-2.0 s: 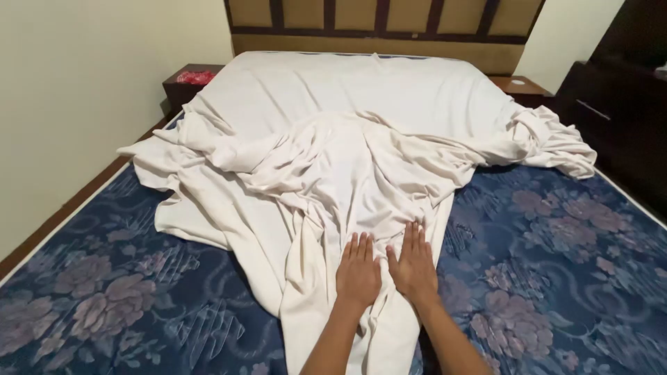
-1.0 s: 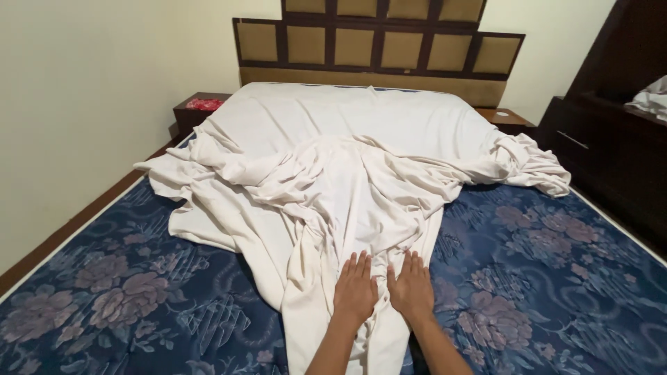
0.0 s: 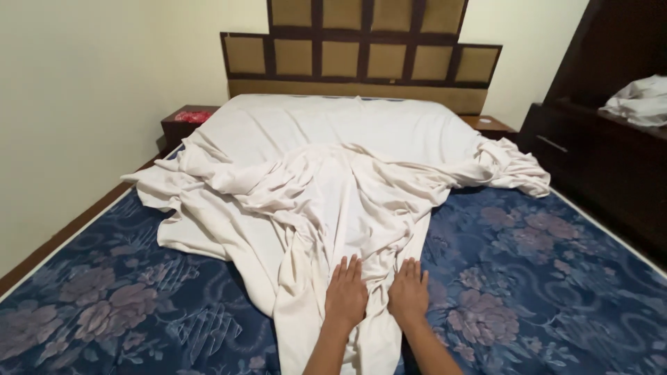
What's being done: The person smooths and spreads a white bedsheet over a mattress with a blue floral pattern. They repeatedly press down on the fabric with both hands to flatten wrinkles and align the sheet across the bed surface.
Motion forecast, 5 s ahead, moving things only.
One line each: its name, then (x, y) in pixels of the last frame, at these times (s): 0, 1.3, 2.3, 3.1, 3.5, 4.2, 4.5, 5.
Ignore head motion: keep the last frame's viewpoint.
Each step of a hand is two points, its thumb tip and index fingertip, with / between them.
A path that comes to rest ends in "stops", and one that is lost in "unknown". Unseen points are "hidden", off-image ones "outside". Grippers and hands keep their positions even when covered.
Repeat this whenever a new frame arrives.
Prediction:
left hand: (364, 283)/(358, 259) (364, 291)/(357, 267) (363, 290)/(357, 268) (362, 292)/(356, 269) (362, 296)/(356, 272) (362, 276)/(353, 258) (371, 293)/(363, 271) (323, 244)/(324, 225)
right hand: (397, 280)/(408, 260) (406, 291)/(417, 272) (411, 295)/(422, 276) (414, 298)/(425, 279) (415, 306)/(427, 286) (400, 282)/(419, 262) (384, 283)/(394, 266) (353, 233)/(357, 220)

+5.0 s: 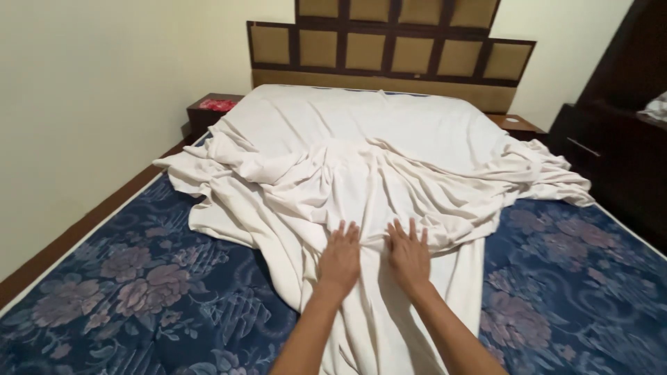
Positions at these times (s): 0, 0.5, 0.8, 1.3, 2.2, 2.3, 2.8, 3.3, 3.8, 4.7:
white bedsheet: (363, 193) (358, 185) (370, 203) (380, 197) (379, 203) (379, 202) (376, 204) stops
left hand: (355, 249)/(356, 228) (327, 254)/(323, 233) (375, 254)/(372, 232) (414, 289)/(408, 264) (418, 301)/(413, 279) (419, 301)/(413, 279) (424, 306)/(419, 284) (432, 311)/(426, 288) (440, 321)/(433, 295) (456, 332)/(448, 304)
right hand: (387, 239)/(390, 225) (347, 247)/(352, 235) (395, 254)/(404, 234) (422, 279)/(440, 255) (428, 295)/(446, 271) (429, 296)/(446, 272) (434, 301)/(449, 278) (440, 307)/(452, 282) (446, 314)/(459, 289) (459, 325)/(470, 299)

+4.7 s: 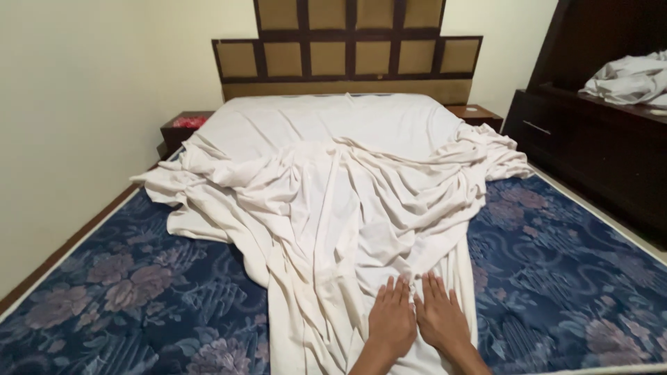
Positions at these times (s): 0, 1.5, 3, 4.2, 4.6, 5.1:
white bedsheet: (335, 200) (329, 187) (324, 190) (332, 186) stops
left hand: (412, 304)/(405, 280) (322, 251)/(314, 233) (301, 270)/(293, 252) (323, 252)/(318, 235) (324, 255)/(317, 237) (324, 259)/(316, 240)
right hand: (418, 299)/(428, 275) (333, 251)/(347, 233) (337, 265)/(352, 245) (330, 249)/(341, 232) (330, 253)/(341, 234) (330, 257)/(342, 238)

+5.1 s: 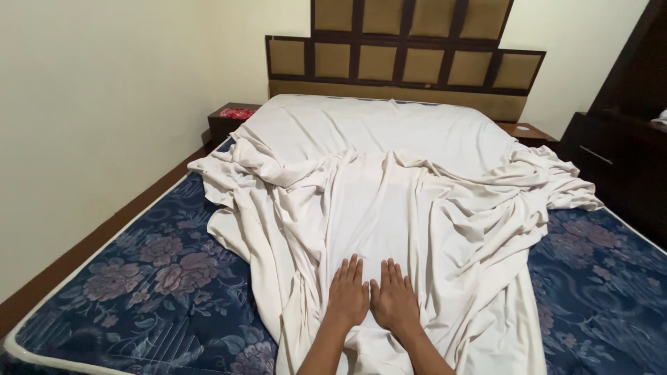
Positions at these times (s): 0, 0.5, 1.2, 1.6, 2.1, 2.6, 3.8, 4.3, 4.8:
white bedsheet: (378, 203) (377, 207) (377, 209) (377, 197) (383, 189) (382, 197) (384, 205) (383, 203) (383, 199)
left hand: (366, 283)/(358, 260) (367, 292)/(358, 267) (367, 304)/(358, 278) (369, 287)/(358, 263) (371, 251)/(365, 234) (375, 261)/(368, 242) (374, 291)/(362, 266) (374, 297)/(361, 271) (376, 284)/(361, 260)
right hand: (373, 282)/(387, 262) (374, 292)/(388, 270) (375, 305)/(389, 280) (375, 284)/(390, 264) (377, 253)/(391, 237) (379, 262)/(394, 245) (380, 293)/(399, 270) (379, 298)/(399, 275) (381, 285)/(398, 264)

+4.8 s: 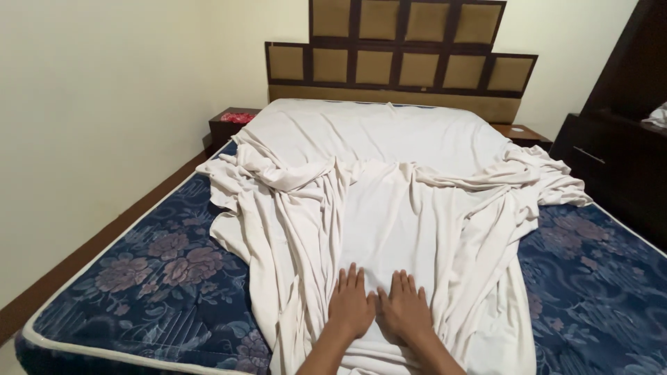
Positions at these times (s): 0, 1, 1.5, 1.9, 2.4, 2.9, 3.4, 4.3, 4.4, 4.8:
left hand: (373, 293)/(359, 268) (371, 272)/(366, 254) (373, 275)/(360, 255) (373, 281)/(359, 260) (374, 289)/(360, 267) (373, 292)/(358, 269) (374, 298)/(358, 273) (373, 268)/(364, 250) (373, 267)/(365, 249) (374, 276)/(366, 256)
right hand: (379, 294)/(396, 272) (378, 272)/(394, 255) (380, 275)/(400, 258) (381, 281)/(400, 264) (380, 290)/(399, 270) (380, 292)/(401, 272) (382, 297)/(403, 276) (377, 263)/(391, 246) (376, 270)/(390, 253) (379, 278)/(395, 258)

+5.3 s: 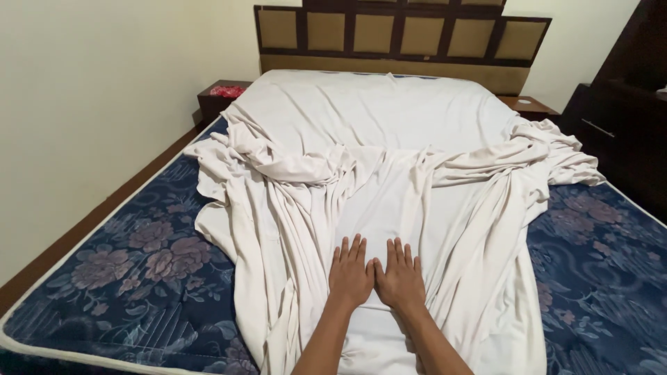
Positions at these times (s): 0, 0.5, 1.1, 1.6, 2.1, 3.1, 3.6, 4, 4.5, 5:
white bedsheet: (379, 191) (378, 189) (378, 189) (376, 186) (378, 176) (382, 185) (381, 186) stops
left hand: (371, 261)/(362, 240) (370, 263)/(361, 241) (372, 267)/(362, 244) (371, 269)/(361, 245) (370, 228)/(364, 213) (373, 251)/(365, 231) (375, 257)/(363, 235) (375, 262)/(362, 240) (376, 262)/(362, 241) (372, 255)/(362, 236)
right hand: (376, 262)/(393, 241) (375, 265)/(392, 243) (377, 268)/(394, 246) (377, 272)/(394, 249) (377, 233)/(385, 218) (380, 252)/(392, 233) (381, 258)/(393, 239) (381, 264)/(394, 242) (381, 264)/(394, 243) (382, 254)/(394, 237)

